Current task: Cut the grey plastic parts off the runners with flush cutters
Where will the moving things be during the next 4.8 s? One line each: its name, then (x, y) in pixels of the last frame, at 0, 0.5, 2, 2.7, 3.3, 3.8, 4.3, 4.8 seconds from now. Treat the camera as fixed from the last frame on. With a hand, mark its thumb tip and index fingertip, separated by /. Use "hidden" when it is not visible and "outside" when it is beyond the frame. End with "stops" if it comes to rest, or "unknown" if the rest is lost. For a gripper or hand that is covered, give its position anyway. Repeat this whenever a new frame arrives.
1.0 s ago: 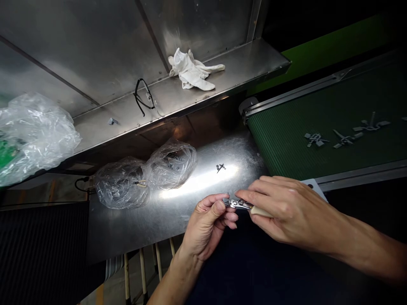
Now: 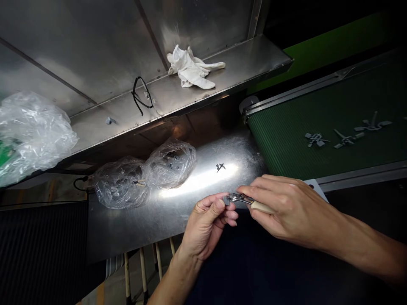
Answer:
flush cutters with cream handles: (251, 202) (250, 203) (250, 205) (250, 203) (249, 202) (249, 201) (253, 193) (265, 195)
small grey plastic part: (226, 200) (227, 201) (226, 200) (228, 200) (227, 199) (227, 199) (226, 197) (214, 208)
left hand: (225, 200)/(227, 197) (226, 200)/(228, 196) (221, 195)/(226, 201) (225, 199)/(229, 193) (225, 199)/(229, 194) (224, 198)/(229, 194) (224, 198)/(228, 189) (214, 193)/(223, 187)
right hand: (255, 200)/(240, 194) (253, 203)/(241, 197) (253, 203)/(240, 194) (254, 201)/(243, 192) (253, 200)/(242, 193) (253, 200)/(243, 195) (256, 193)/(243, 187) (258, 196)/(250, 187)

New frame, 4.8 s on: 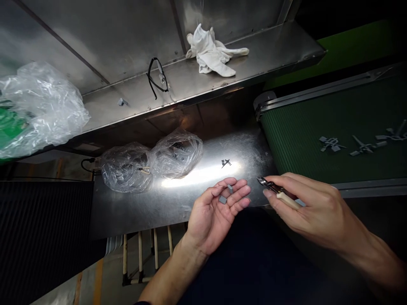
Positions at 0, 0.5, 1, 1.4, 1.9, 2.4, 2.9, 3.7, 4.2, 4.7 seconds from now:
flush cutters with cream handles: (279, 192) (245, 203) (258, 185) (264, 185) (266, 201) (266, 201) (266, 201) (268, 192) (256, 203) (245, 200)
small grey plastic part: (230, 189) (228, 193) (237, 194) (240, 195) (240, 197) (240, 198) (240, 198) (238, 195) hidden hidden
left hand: (224, 186)/(233, 180) (212, 178)/(239, 176) (229, 188)/(239, 184) (238, 195)/(243, 190) (239, 196)/(241, 191) (239, 197)/(242, 192) (239, 196)/(240, 192) (236, 194)/(239, 191) (204, 183)/(207, 184) (198, 161)/(196, 159)
right hand: (271, 193)/(263, 183) (239, 200)/(229, 191) (241, 192)/(239, 186) (247, 191)/(245, 185) (270, 194)/(254, 187) (271, 194)/(256, 188) (270, 194)/(256, 187) (270, 190)/(255, 183) (258, 206)/(253, 205) (241, 204)/(243, 200)

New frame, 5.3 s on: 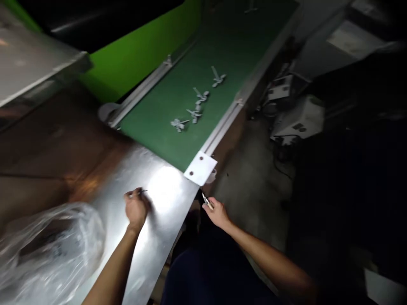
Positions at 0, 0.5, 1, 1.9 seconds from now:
flush cutters with cream handles: (207, 201) (218, 175) (211, 207) hidden
grey plastic runner: (138, 193) (190, 197) (206, 198) (225, 182)
left hand: (146, 193)/(141, 188) (182, 199)/(178, 195) (198, 204)/(198, 197) (217, 182)/(218, 186)
right hand: (202, 205)/(203, 201) (214, 176)/(212, 176) (205, 208)/(203, 206) unknown

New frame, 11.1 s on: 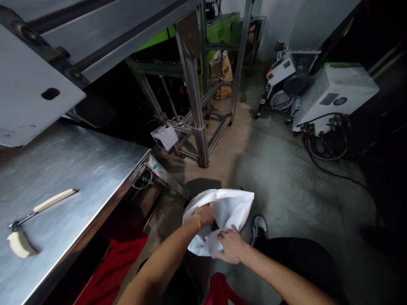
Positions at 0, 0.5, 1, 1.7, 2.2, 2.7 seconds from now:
white woven sack: (218, 219) (208, 191) (209, 176) (195, 169) (195, 169) (194, 164)
left hand: (214, 207)/(211, 203) (200, 169)/(195, 165) (206, 185)/(204, 182) (197, 190)/(196, 183) (198, 190)/(196, 185) (205, 183)/(197, 173)
right hand: (218, 249)/(218, 239) (222, 205)/(222, 201) (223, 177)/(223, 173) (211, 180)/(210, 175) (211, 156)/(214, 153) (209, 154)/(212, 151)

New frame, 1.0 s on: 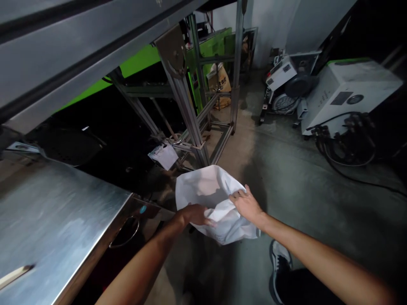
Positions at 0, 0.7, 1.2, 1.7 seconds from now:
white woven sack: (215, 203) (198, 195) (198, 193) (196, 190)
left hand: (211, 217)/(209, 212) (201, 221)/(200, 211) (203, 221)/(200, 214) (211, 215)/(201, 200)
right hand: (231, 205)/(231, 199) (218, 208)/(216, 200) (215, 177)/(218, 173) (213, 178)/(216, 173)

